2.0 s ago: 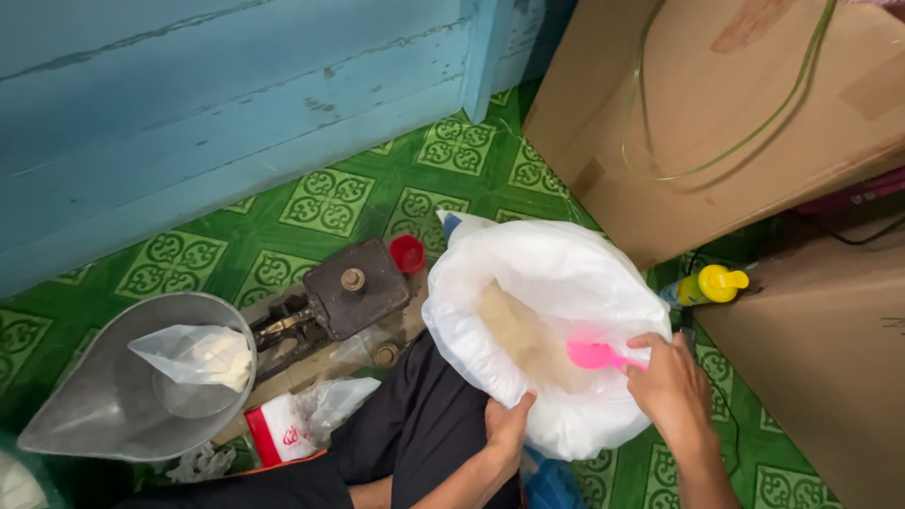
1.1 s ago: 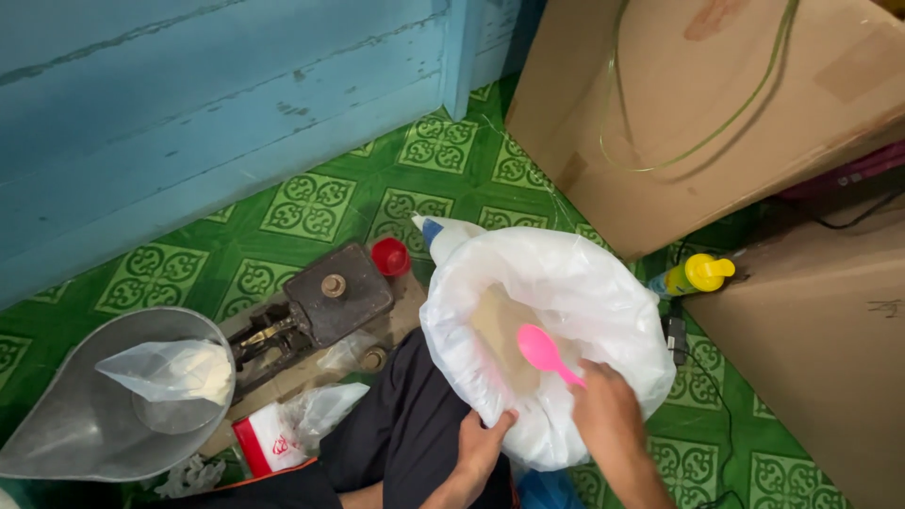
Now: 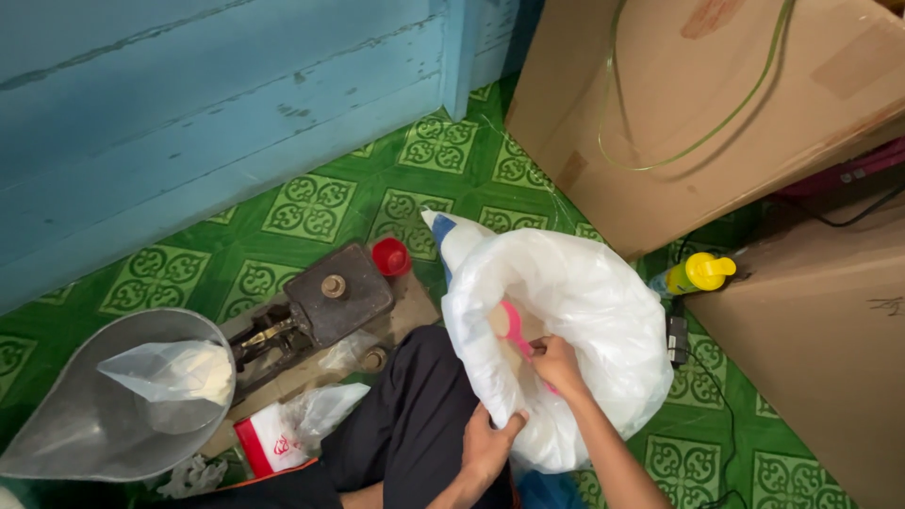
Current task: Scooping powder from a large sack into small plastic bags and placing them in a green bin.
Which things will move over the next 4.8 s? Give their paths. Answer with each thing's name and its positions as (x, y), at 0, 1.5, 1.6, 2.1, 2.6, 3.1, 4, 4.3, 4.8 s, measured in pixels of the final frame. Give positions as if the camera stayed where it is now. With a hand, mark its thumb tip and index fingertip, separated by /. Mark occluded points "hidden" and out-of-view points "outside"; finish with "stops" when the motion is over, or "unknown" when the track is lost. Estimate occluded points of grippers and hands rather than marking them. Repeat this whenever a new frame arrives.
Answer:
pink plastic scoop: (515, 332) (538, 356) (541, 354) (544, 348) (549, 350) (540, 329) (249, 335) stops
small clear plastic bag of powder: (174, 372) (174, 372) (174, 372) (174, 372) (174, 372) (174, 372) (174, 372) (189, 358) (197, 355)
left hand: (523, 414)/(508, 401) (517, 415)/(499, 407) (517, 414)/(499, 409) (516, 414)/(498, 407) (510, 416)/(483, 393) (416, 460)/(418, 481) (180, 480)/(164, 458) (138, 411)/(154, 404) (198, 384)/(185, 407)
right hand: (526, 354)/(525, 349) (577, 377)/(563, 382) (575, 376)/(567, 377) (575, 379)/(569, 381) (586, 379)/(581, 378) (591, 350)/(585, 345) (294, 327)/(298, 335) (293, 326)/(296, 333) (288, 321)/(293, 331)

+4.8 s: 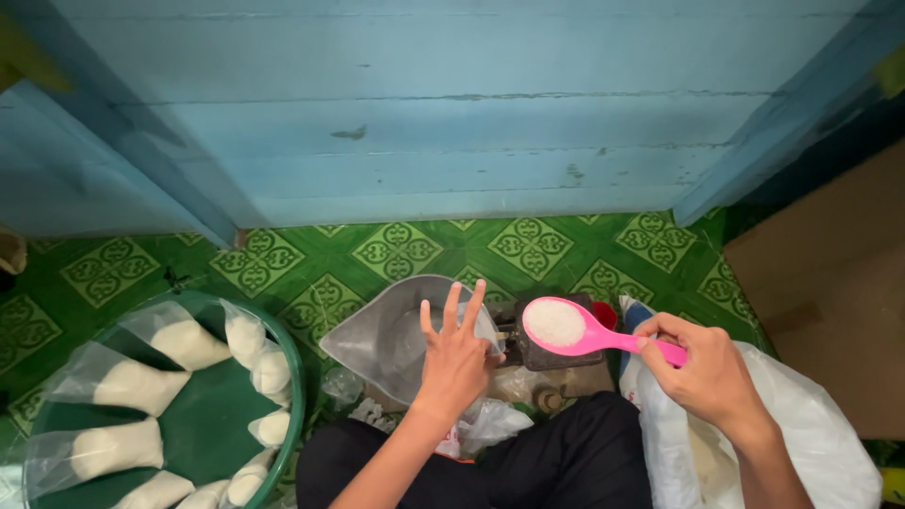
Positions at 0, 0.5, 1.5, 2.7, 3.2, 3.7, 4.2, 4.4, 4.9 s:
pink plastic scoop: (595, 335) (578, 333) (520, 325) (504, 324) stops
small clear plastic bag of powder: (481, 328) (476, 329) (459, 330) (449, 342) stops
left hand: (500, 353)/(480, 365) (498, 359)/(492, 359) (456, 343)/(430, 301) (392, 422)/(393, 415) (379, 451)/(377, 447) stops
right hand: (649, 343)/(639, 352) (627, 338)/(621, 346) (555, 328)/(563, 326) (536, 322)/(535, 318) stops

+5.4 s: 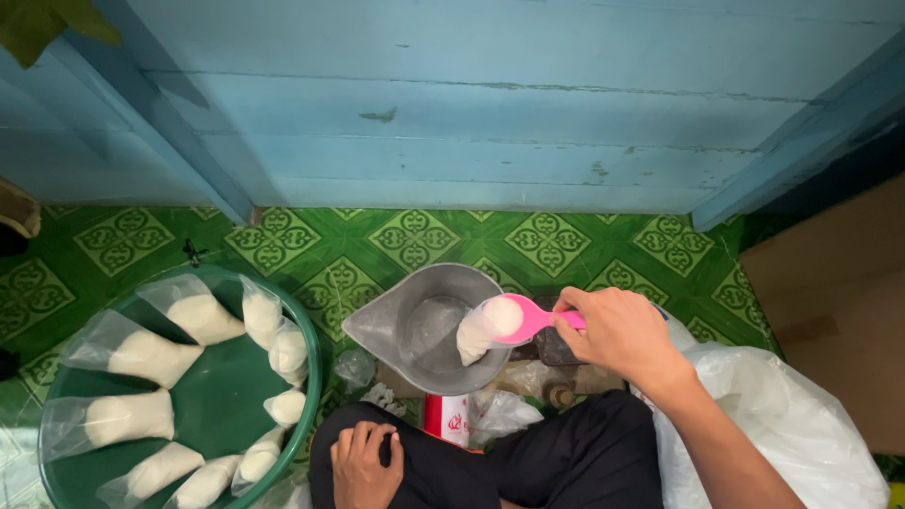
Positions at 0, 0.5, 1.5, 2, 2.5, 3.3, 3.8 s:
right hand: (563, 318)/(565, 314) (563, 320)/(568, 318) (559, 324)/(557, 334) (556, 317)/(553, 327) (552, 323)/(550, 321) (541, 336)/(536, 324) (560, 339)/(558, 323)

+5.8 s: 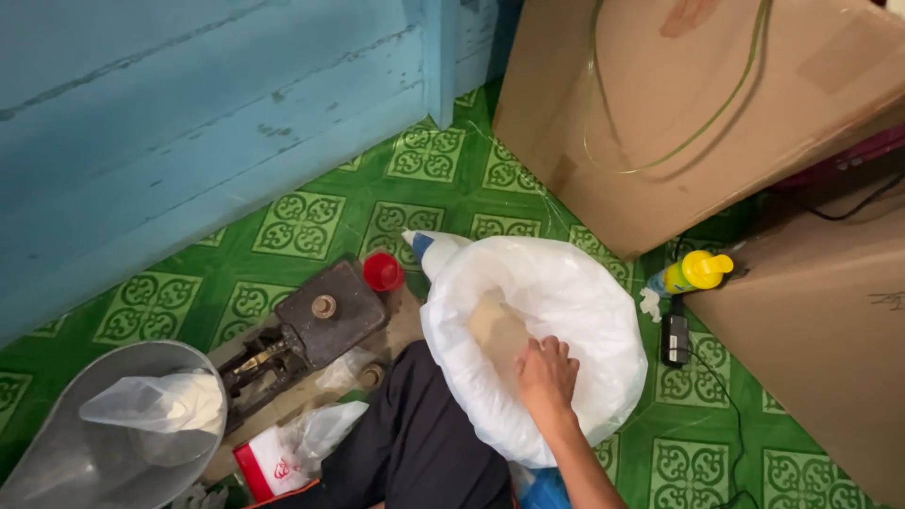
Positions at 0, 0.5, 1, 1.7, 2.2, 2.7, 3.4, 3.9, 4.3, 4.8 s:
pink plastic scoop: hidden (535, 395) (535, 395) (535, 395) (535, 395) (535, 395) (535, 395) (535, 395) (531, 377) (548, 363)
small clear plastic bag of powder: (161, 403) (161, 403) (161, 403) (167, 413) (191, 400) (195, 390) (171, 410) (163, 409) stops
right hand: (516, 363)/(530, 345) (438, 384)/(415, 393) (167, 425)/(185, 383) (137, 407)/(132, 386) (169, 401)/(178, 378) (181, 382)/(156, 362) (93, 385)/(124, 376) (366, 377)/(365, 349) (540, 369)/(558, 361) (579, 388)/(570, 380)

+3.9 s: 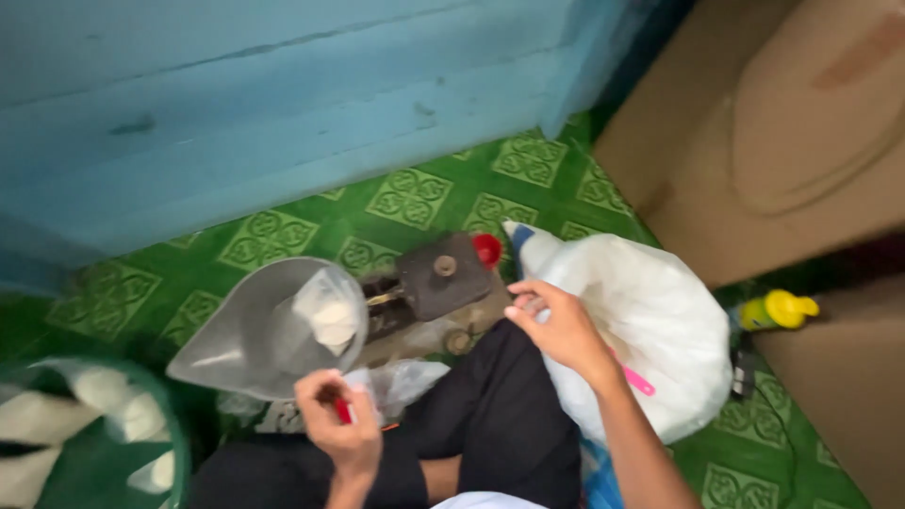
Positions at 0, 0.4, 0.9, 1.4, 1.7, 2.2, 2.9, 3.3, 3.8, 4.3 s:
pink plastic scoop: (635, 378) (616, 365) (630, 358) (612, 344) (601, 354) (622, 355) (620, 362) (623, 359) (625, 359) (651, 340)
left hand: (352, 384)/(340, 377) (565, 428)/(550, 399) (618, 392)/(574, 393) (591, 384)/(574, 395) (600, 392)/(584, 404) (584, 388)/(570, 397) (582, 388)/(567, 394) (582, 388)/(567, 396) (592, 385)/(573, 395) (510, 411)/(510, 414)
right hand: (513, 312)/(511, 291) (626, 359)/(640, 358) (657, 386)/(647, 378) (642, 383)/(626, 364) (633, 389)/(616, 370) (658, 386)/(641, 372) (648, 383)/(641, 383) (646, 385)/(643, 383) (648, 386)/(645, 383) (680, 369)/(681, 364)

